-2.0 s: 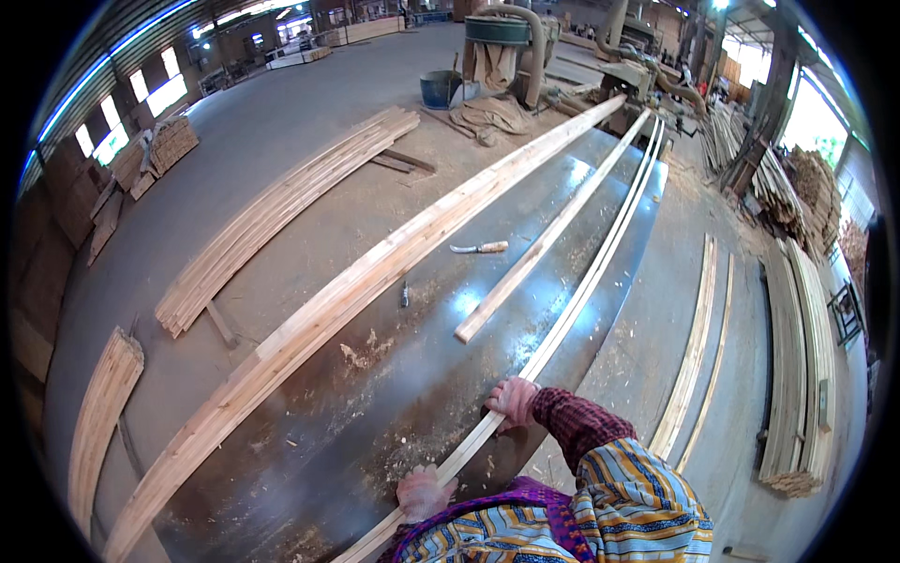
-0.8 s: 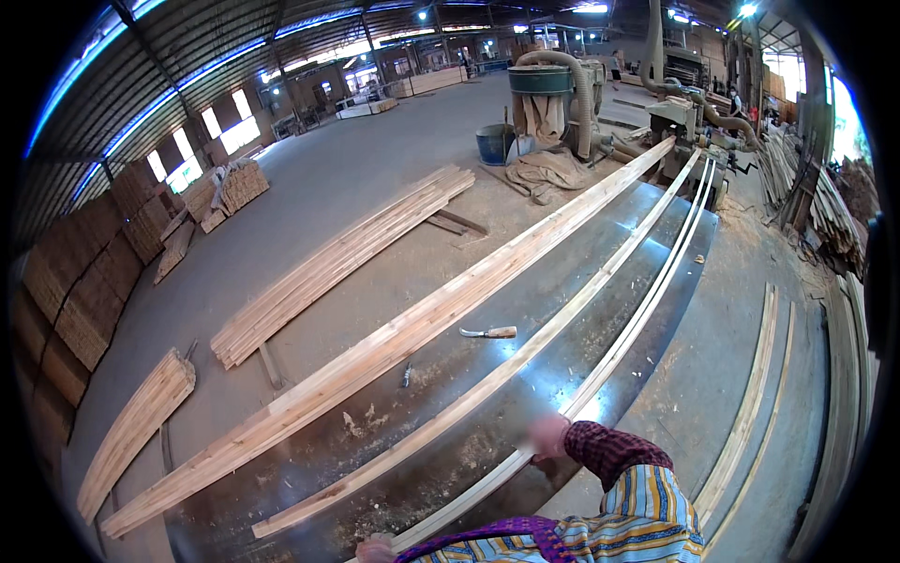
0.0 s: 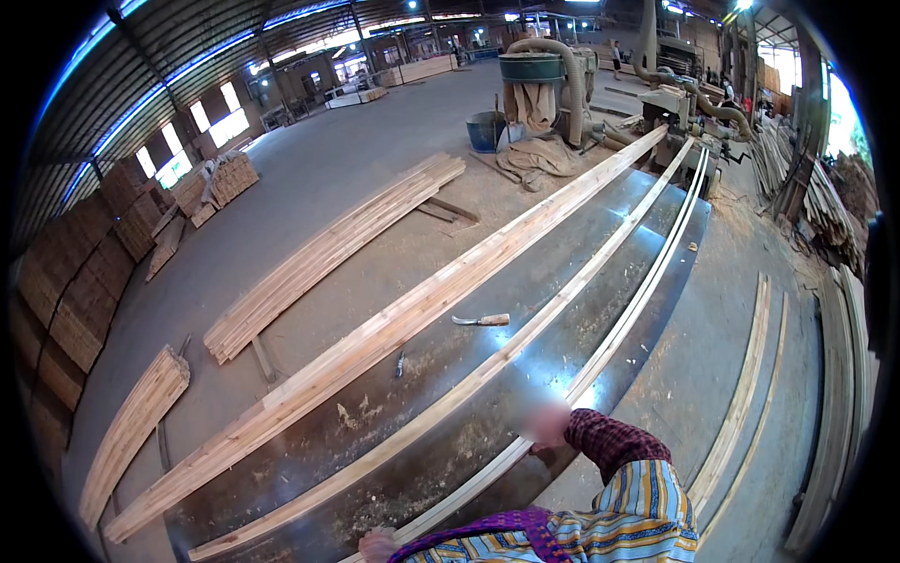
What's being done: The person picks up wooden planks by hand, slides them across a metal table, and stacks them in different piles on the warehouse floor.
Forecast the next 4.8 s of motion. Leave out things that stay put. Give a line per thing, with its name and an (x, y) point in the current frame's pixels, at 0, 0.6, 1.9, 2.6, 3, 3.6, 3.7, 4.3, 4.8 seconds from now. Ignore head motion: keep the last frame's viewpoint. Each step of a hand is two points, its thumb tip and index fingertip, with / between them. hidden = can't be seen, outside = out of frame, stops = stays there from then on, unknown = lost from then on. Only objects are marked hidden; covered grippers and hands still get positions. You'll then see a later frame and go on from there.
bundle of long thin wooden strips: (517, 449) (516, 456) (516, 453) (534, 451) (505, 479) (423, 520) (426, 515) (448, 509) (511, 454)
long thin wooden strip: (512, 348) (512, 348) (512, 348) (493, 376) (429, 426) (409, 495) (428, 482) hidden hidden
left hand: (383, 532)/(381, 535) (420, 548)/(395, 540) (410, 542)/(395, 532) (417, 549)/(399, 538) (425, 553)/(411, 547) (428, 535)/(404, 522) (426, 532)/(402, 513) (430, 544)/(400, 523) (401, 540)/(393, 531)
right hand: (531, 447)/(529, 426) (509, 419)/(524, 419) (511, 417)/(524, 419) (509, 385)/(504, 360) (445, 431)/(434, 411) (480, 450)/(488, 437) (507, 429)/(512, 419) (521, 417)/(530, 416) (502, 420)/(512, 418)

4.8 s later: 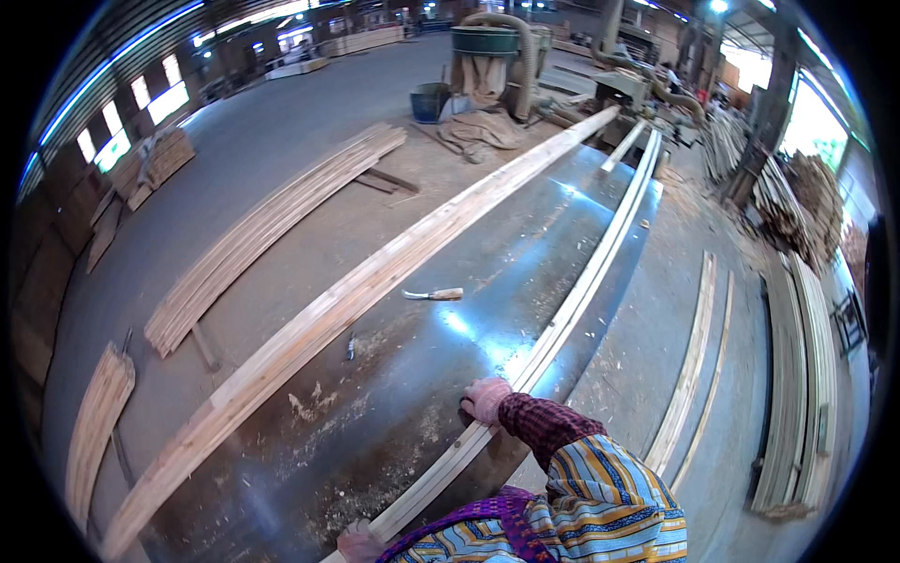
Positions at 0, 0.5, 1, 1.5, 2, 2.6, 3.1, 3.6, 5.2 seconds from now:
bundle of long thin wooden strips: (475, 436) (471, 444) (472, 443) (475, 438) (472, 442) (460, 452) (438, 481) (439, 476) (469, 443)
left hand: (373, 531)/(363, 523) (362, 530)/(356, 521) (362, 529)/(357, 520) (368, 518)/(359, 525) (361, 529)/(356, 523) (399, 540)/(370, 529) (404, 532)/(374, 515) (404, 530)/(374, 517) (361, 528)/(356, 520)
right hand: (465, 403)/(474, 400) (464, 405)/(474, 404) (465, 405)/(474, 402) (464, 403)/(474, 401) (463, 405)/(472, 403) (464, 403)/(473, 403) (488, 404)/(489, 393) (476, 393)/(484, 389) (463, 405)/(471, 402)

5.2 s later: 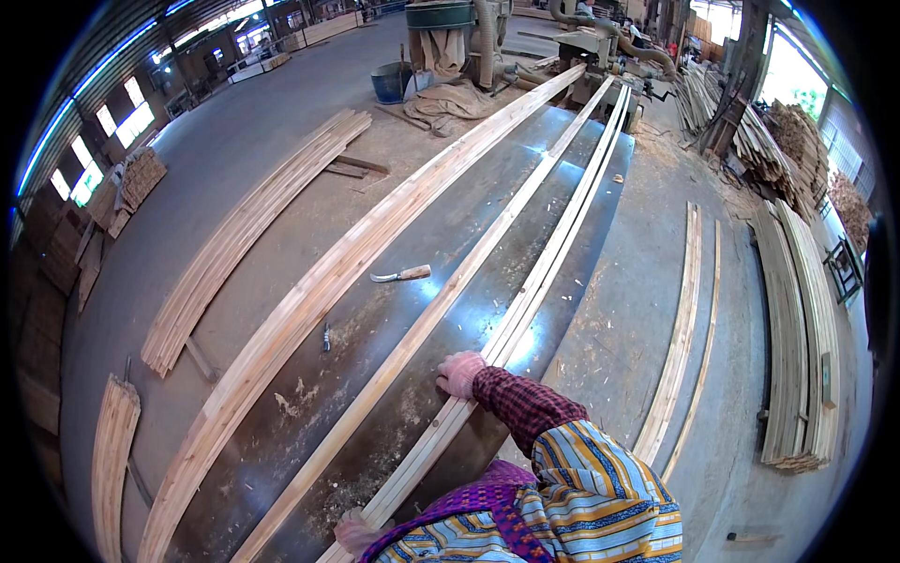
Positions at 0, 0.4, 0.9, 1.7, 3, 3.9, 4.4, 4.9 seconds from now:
bundle of long thin wooden strips: (453, 417) (453, 415) (456, 414) (475, 421) (441, 436) (405, 481) (427, 452) (460, 428)
long thin wooden strip: (447, 296) (447, 296) (447, 296) (320, 317) (408, 402) hidden hidden hidden
left hand: (364, 517)/(358, 510) (364, 516)/(359, 507) (365, 515)/(359, 508) (378, 526)/(372, 521) (389, 519)/(339, 501) (396, 519)/(360, 501) (401, 523)/(361, 502) (405, 532)/(366, 514)
right hand: (439, 379)/(447, 375) (439, 379)/(448, 374) (440, 379)/(449, 375) (409, 366)/(406, 361) (440, 403)/(440, 397) (439, 377)/(439, 368) (436, 368)/(438, 357) (421, 276)/(419, 268)

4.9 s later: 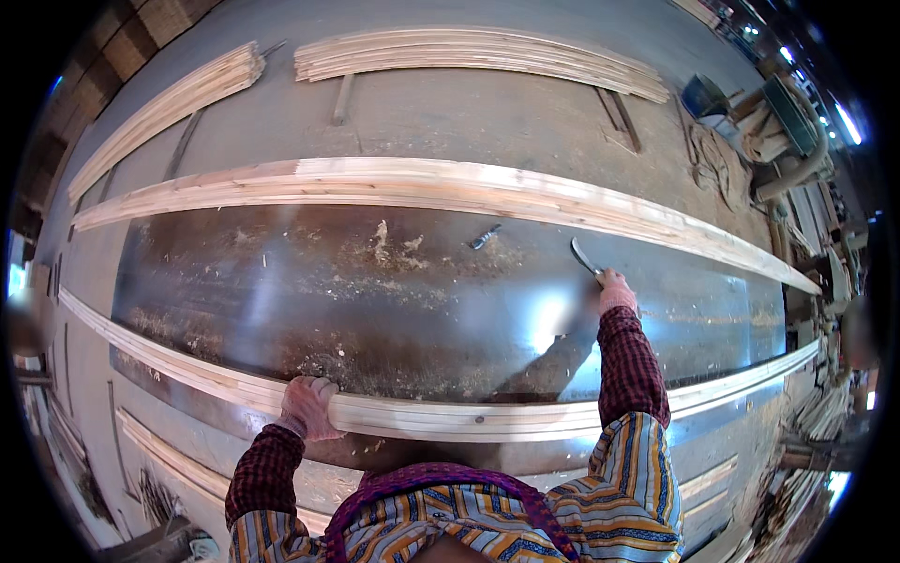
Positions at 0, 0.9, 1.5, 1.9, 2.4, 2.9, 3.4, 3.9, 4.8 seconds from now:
bundle of long thin wooden strips: (478, 421) (485, 404) (465, 405) (414, 406) stops
curved knife with wooden handle: (592, 266) (576, 253) stops
left hand: (342, 434)/(332, 387) (326, 377)/(323, 374) (343, 420)/(329, 379) (352, 425)/(343, 380) stops
right hand: (602, 286)/(606, 276) (519, 380)/(525, 382) (529, 365)/(534, 372) (541, 372)/(549, 377) stops

